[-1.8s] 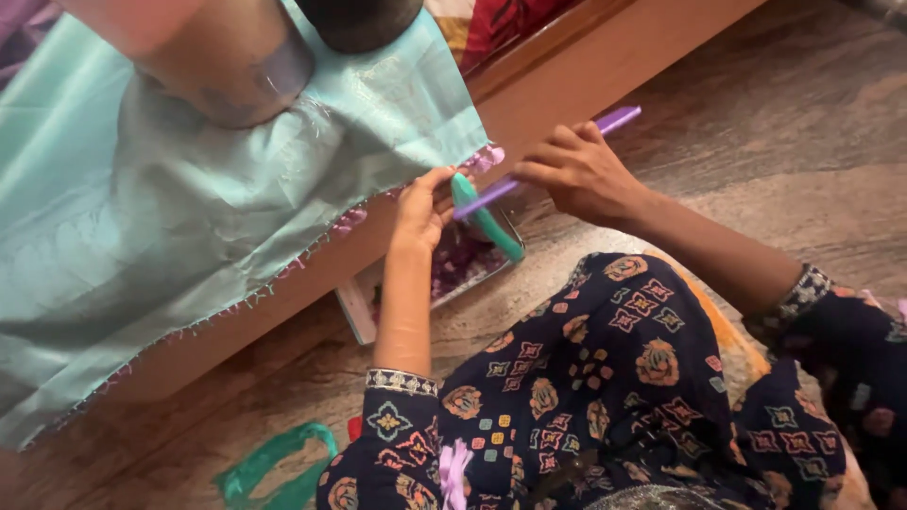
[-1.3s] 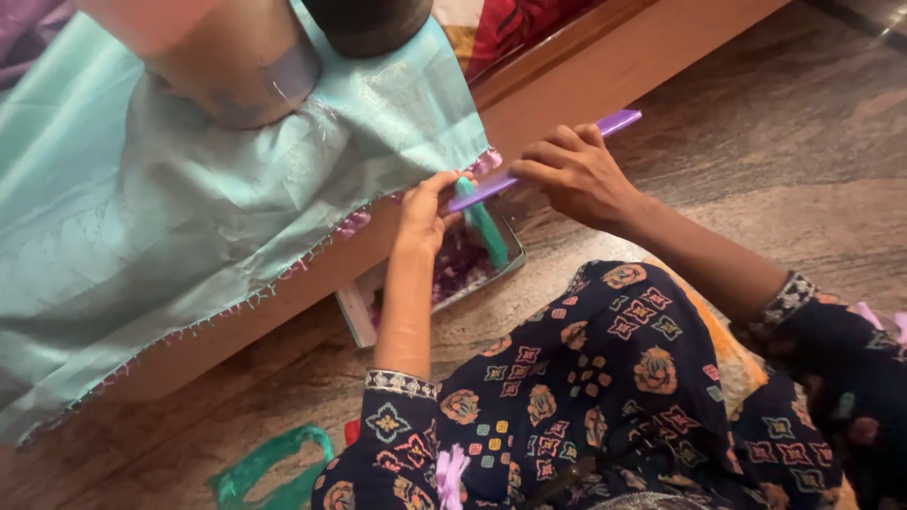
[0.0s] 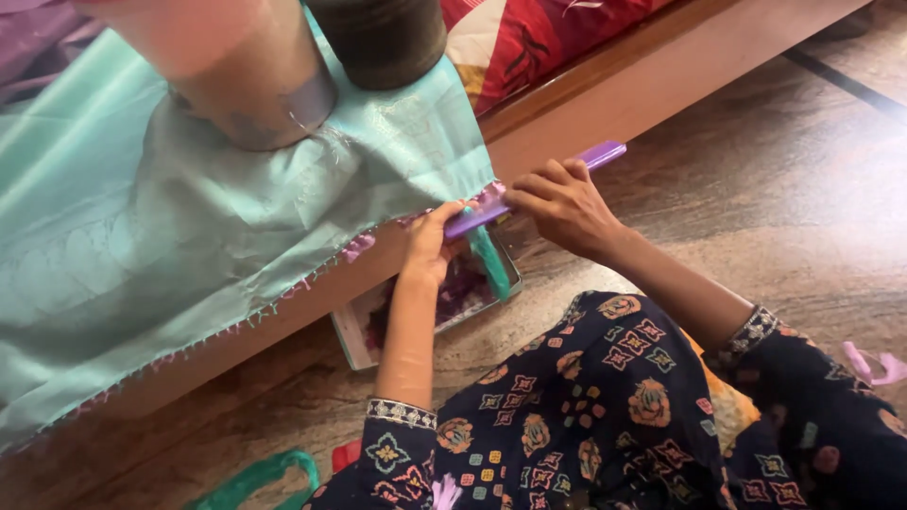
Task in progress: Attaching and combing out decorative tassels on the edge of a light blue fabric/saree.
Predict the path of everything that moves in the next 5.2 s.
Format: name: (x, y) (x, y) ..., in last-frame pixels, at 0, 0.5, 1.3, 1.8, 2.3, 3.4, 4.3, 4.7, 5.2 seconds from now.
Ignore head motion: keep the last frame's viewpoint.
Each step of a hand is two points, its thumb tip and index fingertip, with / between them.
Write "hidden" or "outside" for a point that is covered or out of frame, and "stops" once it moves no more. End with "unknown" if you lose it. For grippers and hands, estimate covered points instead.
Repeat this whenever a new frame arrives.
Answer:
purple plastic comb: (536, 190) (550, 200) (583, 419) (556, 395) stops
left hand: (457, 203)/(467, 202) (461, 201)/(473, 203) (463, 212)/(473, 215) (468, 225)/(468, 222) (458, 219)/(469, 217) (474, 222)/(476, 221) (468, 207)/(480, 211) (466, 208)/(474, 207) (457, 208)/(469, 205)
right hand: (529, 209)/(508, 200) (544, 209)/(523, 208) (566, 383)/(551, 382) (462, 211)/(454, 216) (476, 228)/(468, 232) (492, 213)/(505, 179) (481, 218)/(471, 223) (513, 320)/(501, 301) (541, 376)/(527, 339)

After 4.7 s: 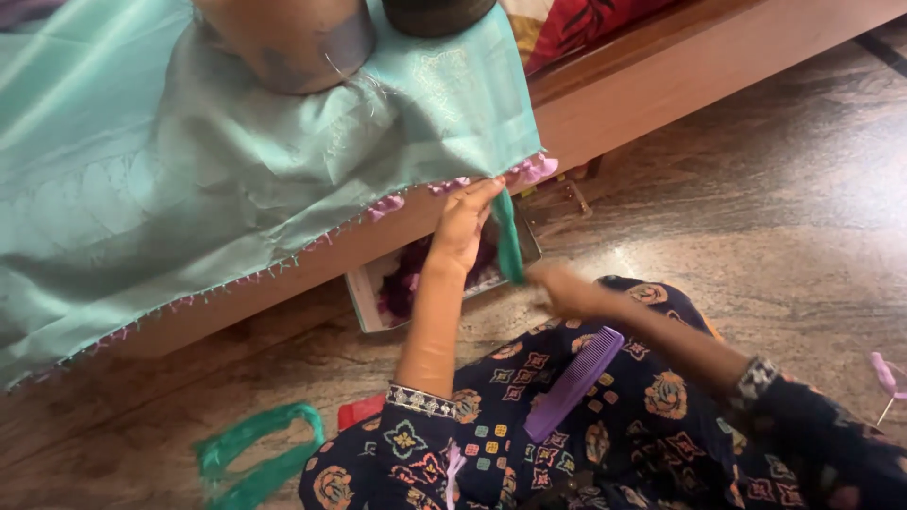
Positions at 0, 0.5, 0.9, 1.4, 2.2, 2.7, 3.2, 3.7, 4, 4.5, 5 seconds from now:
purple plastic comb: (574, 382) (571, 380) (570, 381) (579, 158) (590, 208) (583, 208) (593, 240) (602, 386) (577, 340) stops
green silk thread tassel: (507, 235) (513, 251) (504, 219) (505, 233) (496, 234) (495, 238) (505, 235) (507, 276) (518, 234) (518, 234) (525, 242)
left hand: (496, 184)/(504, 184) (487, 183)/(499, 181) (486, 180)/(500, 177) (481, 174)/(495, 170) (482, 181)/(493, 181) (484, 181)/(494, 181) (488, 185)/(502, 184) (497, 196)/(510, 198) (498, 202)/(506, 202) (492, 182)/(505, 179) (507, 208)/(503, 194)
right hand: (531, 305)/(519, 284) (553, 364)/(543, 326) (567, 397)/(547, 379) (556, 177)/(545, 166) (555, 192)/(535, 186) (550, 197)/(532, 196) (563, 225)/(541, 225) (577, 341)/(566, 333) (502, 185)/(496, 192) (506, 191)/(492, 198) (499, 188)/(490, 193)

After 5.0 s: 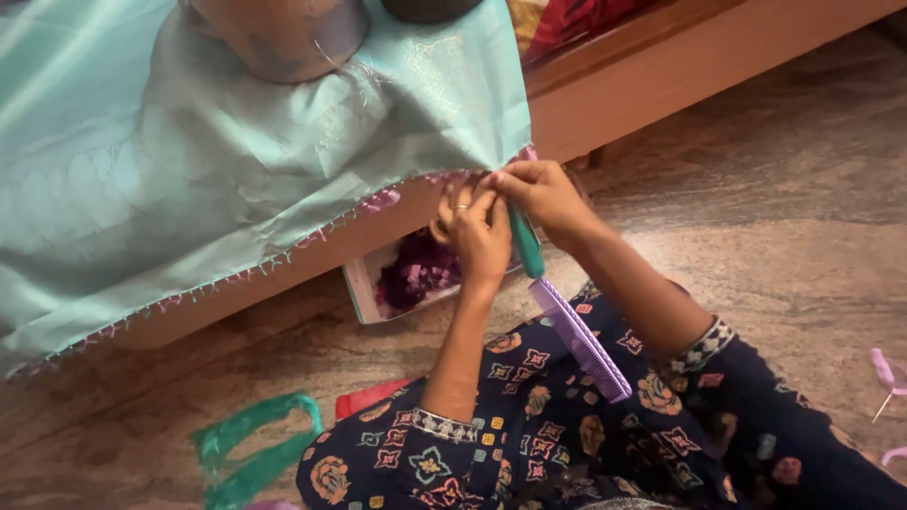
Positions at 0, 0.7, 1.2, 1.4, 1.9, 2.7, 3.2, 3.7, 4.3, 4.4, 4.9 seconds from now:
green silk thread tassel: (523, 232) (513, 232) (508, 229) (509, 227) (501, 231) (506, 220) (503, 211) (504, 214) (500, 218) stops
thin silver thread: (325, 54) (325, 54) (325, 54) (332, 44) hidden hidden hidden (766, 376) (569, 227) (552, 214) (493, 169)
left hand: (506, 198)/(502, 184) (499, 180)/(506, 179) (492, 186)/(500, 188) (490, 184)/(499, 187) (481, 188)/(488, 191) (484, 179)/(487, 179) (475, 169)/(479, 169) (478, 172)/(482, 171) (474, 174)/(480, 173) (473, 174)/(479, 174) (475, 179)/(485, 178)
right hand: (498, 177)/(488, 182) (506, 191)/(493, 189) (356, 29)/(355, 10) (384, 51)/(386, 55) (429, 73)/(423, 76) (658, 378)/(674, 381) (755, 432)/(735, 428) (760, 305)/(740, 319) (773, 311)/(756, 314) (766, 319)/(748, 322) (501, 164)/(500, 161)

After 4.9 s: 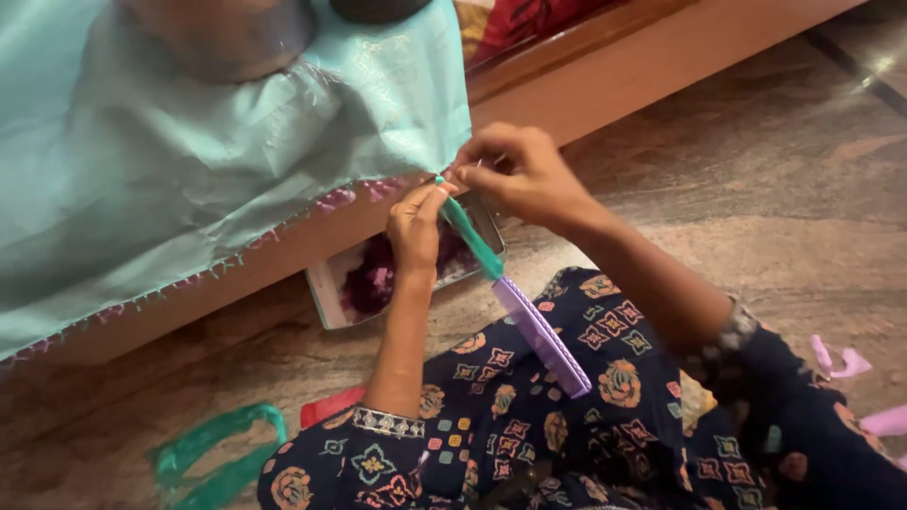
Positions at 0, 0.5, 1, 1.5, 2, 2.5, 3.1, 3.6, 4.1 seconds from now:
thin silver thread: (453, 184) (443, 188) (437, 189) (431, 189) (430, 186) (433, 187) stops
left hand: (441, 191)/(452, 190) (443, 192)/(451, 190) (445, 197)/(436, 195) (433, 196)/(440, 193) (431, 191)/(437, 190) (436, 194)/(429, 185) (437, 193)/(440, 189) stops
right hand: (462, 178)/(462, 175) (453, 188)/(450, 178) (406, 179)/(418, 173) (440, 192)/(433, 184) (468, 193)/(464, 183) (412, 173)/(422, 170) (450, 191)/(446, 183) (468, 199)/(462, 191) (452, 192)/(449, 179)

